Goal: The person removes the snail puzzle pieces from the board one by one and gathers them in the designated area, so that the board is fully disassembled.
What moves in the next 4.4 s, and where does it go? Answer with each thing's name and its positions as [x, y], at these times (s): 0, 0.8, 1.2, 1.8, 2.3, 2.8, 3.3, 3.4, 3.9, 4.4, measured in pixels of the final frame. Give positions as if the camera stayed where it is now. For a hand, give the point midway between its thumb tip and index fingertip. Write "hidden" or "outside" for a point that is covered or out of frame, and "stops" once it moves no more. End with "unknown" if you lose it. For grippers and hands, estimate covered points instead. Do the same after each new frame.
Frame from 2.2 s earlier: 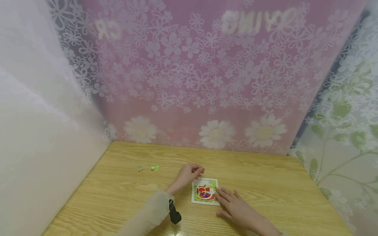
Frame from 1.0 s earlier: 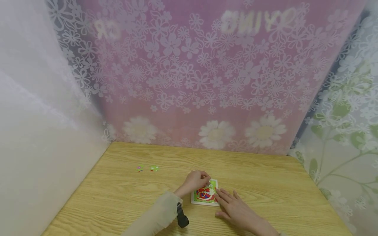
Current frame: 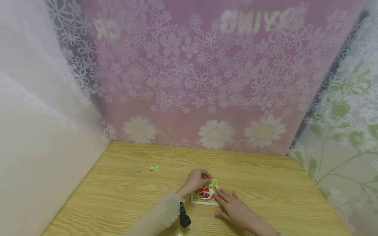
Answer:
green and white corner puzzle piece: [213, 184] [208, 181] [199, 176] [185, 169] [172, 162] [171, 167] stops
left hand: [215, 179] [210, 176] [202, 171] [187, 165] [175, 159] [174, 163] [176, 166] [177, 166] [176, 163] [179, 165]

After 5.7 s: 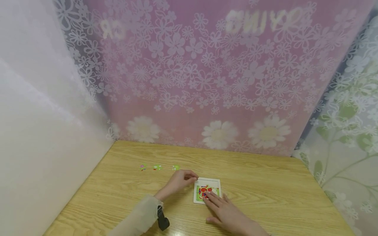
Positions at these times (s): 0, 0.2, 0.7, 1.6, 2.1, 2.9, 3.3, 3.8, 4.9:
red puzzle piece with green edge: [202, 190] [202, 190] [202, 190] [202, 190] [201, 188] [198, 184] [192, 181] [181, 180] [150, 174]
left hand: [201, 178] [203, 179] [204, 181] [206, 181] [204, 184] [200, 179] [194, 177] [183, 175] [152, 169]

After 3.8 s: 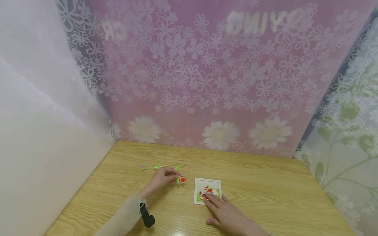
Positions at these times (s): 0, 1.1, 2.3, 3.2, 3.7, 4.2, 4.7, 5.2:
red puzzle piece with green edge: [181, 180] [150, 174] [140, 179] stops
left hand: [183, 175] [152, 169] [144, 176] [146, 169] [160, 164] [178, 166] [196, 171] [208, 177]
right hand: [208, 208] [208, 209] [208, 209] [209, 209] [209, 208] [213, 207] [217, 209] [218, 209]

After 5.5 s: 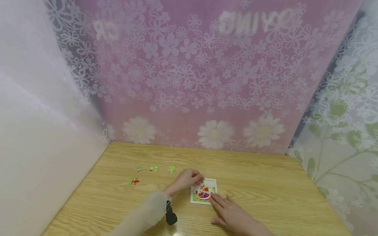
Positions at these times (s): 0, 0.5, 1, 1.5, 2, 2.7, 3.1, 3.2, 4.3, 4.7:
red, yellow and purple puzzle piece: [204, 190] [204, 190] [204, 190] [204, 190] [204, 189] [204, 187] [199, 182] [197, 181] [166, 180] [155, 178]
left hand: [207, 178] [209, 179] [209, 185] [209, 186] [209, 185] [208, 181] [203, 177] [201, 175] [169, 173] [159, 172]

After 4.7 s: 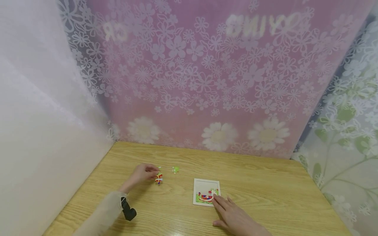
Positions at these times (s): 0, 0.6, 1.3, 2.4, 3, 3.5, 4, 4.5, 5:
left hand: [163, 172] [160, 175] [161, 175] [194, 168] [213, 178] [217, 184] [219, 186] [218, 189] [217, 189]

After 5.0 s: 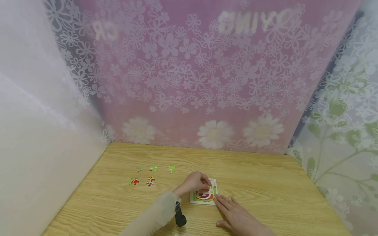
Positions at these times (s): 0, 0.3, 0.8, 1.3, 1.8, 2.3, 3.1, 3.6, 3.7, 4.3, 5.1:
white snail face puzzle piece: [211, 191] [211, 189] [207, 183] [193, 181] [175, 179] [169, 181] stops
left hand: [214, 187] [214, 185] [208, 179] [195, 177] [178, 175] [173, 177] [174, 171] [188, 174] [192, 177] [201, 186] [202, 187]

